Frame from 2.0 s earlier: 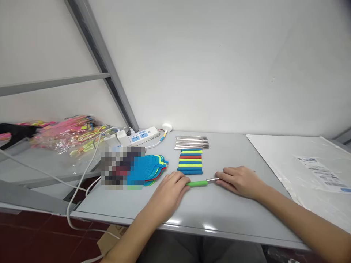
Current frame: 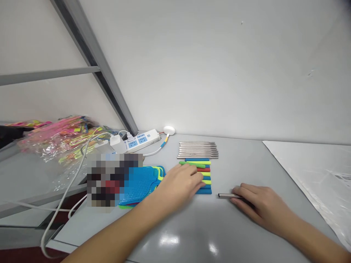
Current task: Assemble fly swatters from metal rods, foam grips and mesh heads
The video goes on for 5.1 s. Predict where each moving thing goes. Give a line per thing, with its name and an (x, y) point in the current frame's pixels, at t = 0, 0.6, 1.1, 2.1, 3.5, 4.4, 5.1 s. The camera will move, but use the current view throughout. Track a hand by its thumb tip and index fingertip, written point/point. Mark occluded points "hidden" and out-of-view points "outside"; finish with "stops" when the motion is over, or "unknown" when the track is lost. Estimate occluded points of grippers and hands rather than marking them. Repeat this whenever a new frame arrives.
telescopic metal rod: (234, 196) (237, 196) (235, 194) (236, 196) outside (218, 247) (210, 250)
blue foam grip: (201, 191) (212, 194) (213, 192) (216, 196) outside (190, 260) (177, 262)
left hand: (205, 183)/(199, 185) (214, 198)/(207, 195) (215, 198)/(208, 197) (217, 202)/(212, 199) outside (166, 241)/(186, 219) outside
right hand: (236, 201)/(232, 196) (240, 201)/(231, 193) (241, 199)/(234, 191) (243, 199)/(236, 190) outside (223, 248)/(234, 250) (215, 251)/(214, 247)

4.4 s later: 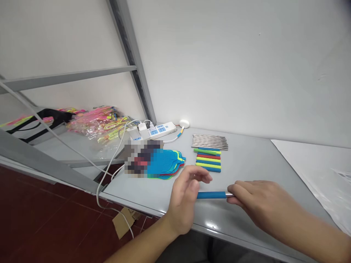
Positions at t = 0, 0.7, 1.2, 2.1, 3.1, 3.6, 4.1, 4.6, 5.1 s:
telescopic metal rod: (228, 194) (221, 200) (201, 199) (138, 176) (231, 164) (232, 165) stops
blue foam grip: (211, 195) (198, 203) (184, 207) hidden hidden hidden (219, 180) (220, 179) (218, 182)
blue mesh swatter head: (163, 161) (163, 161) (163, 161) (164, 170) (257, 144) (254, 151) (253, 151) (251, 150) (251, 148)
left hand: (196, 181)/(207, 175) (177, 206)/(179, 220) (182, 206)/(178, 217) (135, 180)/(146, 186) (228, 166)/(230, 178) (230, 168)/(231, 181) (227, 168)/(231, 180) (227, 169)/(232, 181) (229, 169)/(229, 181)
right hand: (231, 199)/(239, 204) (225, 204)/(223, 204) (204, 203)/(205, 204) (175, 180)/(162, 177) (256, 145)/(252, 149) (254, 153)/(256, 166) (254, 152)/(257, 162) (249, 151)/(254, 165) (245, 153)/(253, 169)

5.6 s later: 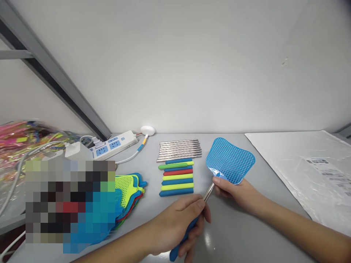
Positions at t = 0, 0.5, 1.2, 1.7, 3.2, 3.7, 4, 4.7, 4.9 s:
telescopic metal rod: (208, 194) (220, 197) (249, 221) hidden hidden hidden hidden hidden hidden
blue foam grip: (185, 235) outside hidden hidden hidden hidden hidden hidden hidden
blue mesh swatter head: (230, 160) (237, 165) (318, 137) hidden hidden hidden hidden hidden hidden
left hand: (206, 201)/(210, 221) (223, 197)/(229, 208) outside unknown
right hand: (214, 178)/(227, 196) (213, 186)/(223, 202) (258, 159)/(272, 169) unknown

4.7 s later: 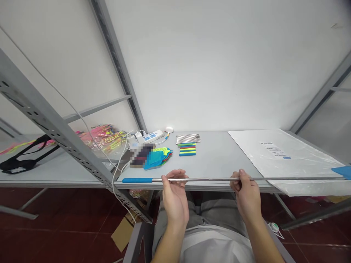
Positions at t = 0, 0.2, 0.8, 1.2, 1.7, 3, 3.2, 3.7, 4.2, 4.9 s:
telescopic metal rod: (239, 179) (258, 181) (268, 182) (279, 193) (247, 180) (211, 180) (213, 182) (196, 175) (199, 175) (206, 176)
blue foam grip: (137, 180) (157, 179) (169, 179) (186, 184) (155, 179) (161, 181) (169, 183) (157, 181) (157, 181) (166, 182)
blue mesh swatter head: (344, 172) hidden hidden hidden outside (276, 179) (273, 181) (246, 166) (252, 168) (266, 169)
left hand: (164, 176)/(177, 172) (187, 176)/(200, 176) (162, 173)/(174, 172) (184, 179)/(197, 180) (147, 174)/(160, 174) (156, 173)/(157, 184) (166, 175)/(168, 187) (151, 176)/(150, 183) (138, 169)/(144, 174) (162, 167)/(164, 170)
right hand: (240, 170)/(239, 184) (240, 170)/(241, 185) (243, 170)/(249, 185) (222, 178)/(228, 193) (240, 172)/(246, 186) (250, 166)/(247, 169) (239, 166)/(229, 163) (252, 167)/(233, 158) (257, 166)/(258, 159) (246, 168)/(239, 164)

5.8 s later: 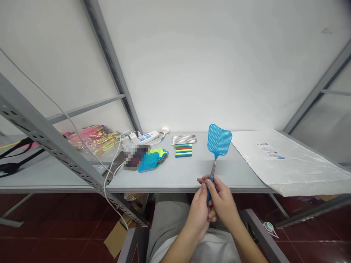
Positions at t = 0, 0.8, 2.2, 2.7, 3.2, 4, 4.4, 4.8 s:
telescopic metal rod: (213, 169) (213, 147) hidden hidden hidden (210, 142) stops
blue foam grip: (209, 192) (216, 154) (221, 162) stops
blue mesh swatter head: (219, 140) (210, 139) (207, 136) stops
blue mesh swatter head: (149, 161) (149, 161) (150, 155) (184, 166) (185, 169) (183, 172) stops
telescopic metal rod: (184, 136) (184, 136) (184, 136) (183, 136) (182, 134) (203, 153) (202, 154) (206, 150)
left hand: (204, 182)/(215, 184) (202, 168)/(203, 164) (147, 162)/(150, 157) (180, 166)/(182, 171) (184, 168)/(187, 170) (183, 157)/(184, 156) (186, 157)/(186, 158) (183, 154)/(186, 151)
right hand: (207, 181)/(203, 179) (214, 153)/(216, 152) (194, 139)/(195, 139) (182, 135)/(182, 137) (183, 132)/(183, 134) (204, 153)/(205, 154) (204, 153)/(204, 154) (208, 150)/(208, 151)

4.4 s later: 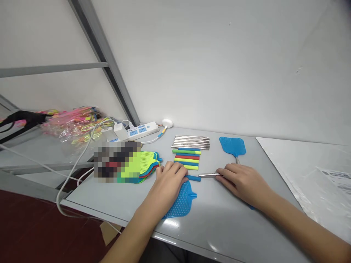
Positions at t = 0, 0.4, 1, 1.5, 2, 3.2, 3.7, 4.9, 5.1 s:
blue mesh swatter head: (179, 199) (179, 199) (179, 199) (179, 199) (179, 199) (171, 187) (199, 203) (257, 186) (257, 186)
telescopic metal rod: (216, 175) (224, 168) (226, 162) (202, 187) hidden (149, 212) (151, 196) (205, 197) (205, 199)
blue foam grip: (189, 177) (186, 172) (184, 178) (176, 185) (191, 210) (135, 221) (144, 214) (182, 207) (182, 209)
left hand: (187, 177)/(186, 177) (181, 178)/(186, 171) (181, 182)/(184, 183) (169, 188)/(176, 183) (185, 215)/(190, 211) (131, 221)/(131, 234) (135, 219)/(149, 212) (192, 211)/(195, 203) (191, 212)/(196, 203)
right hand: (220, 177)/(219, 176) (227, 170)/(226, 170) (230, 163)/(229, 165) (215, 189)/(208, 184) (201, 216)/(200, 210) (157, 215)/(157, 177) (184, 246)/(192, 201) (249, 197)/(244, 202) (248, 199)/(243, 205)

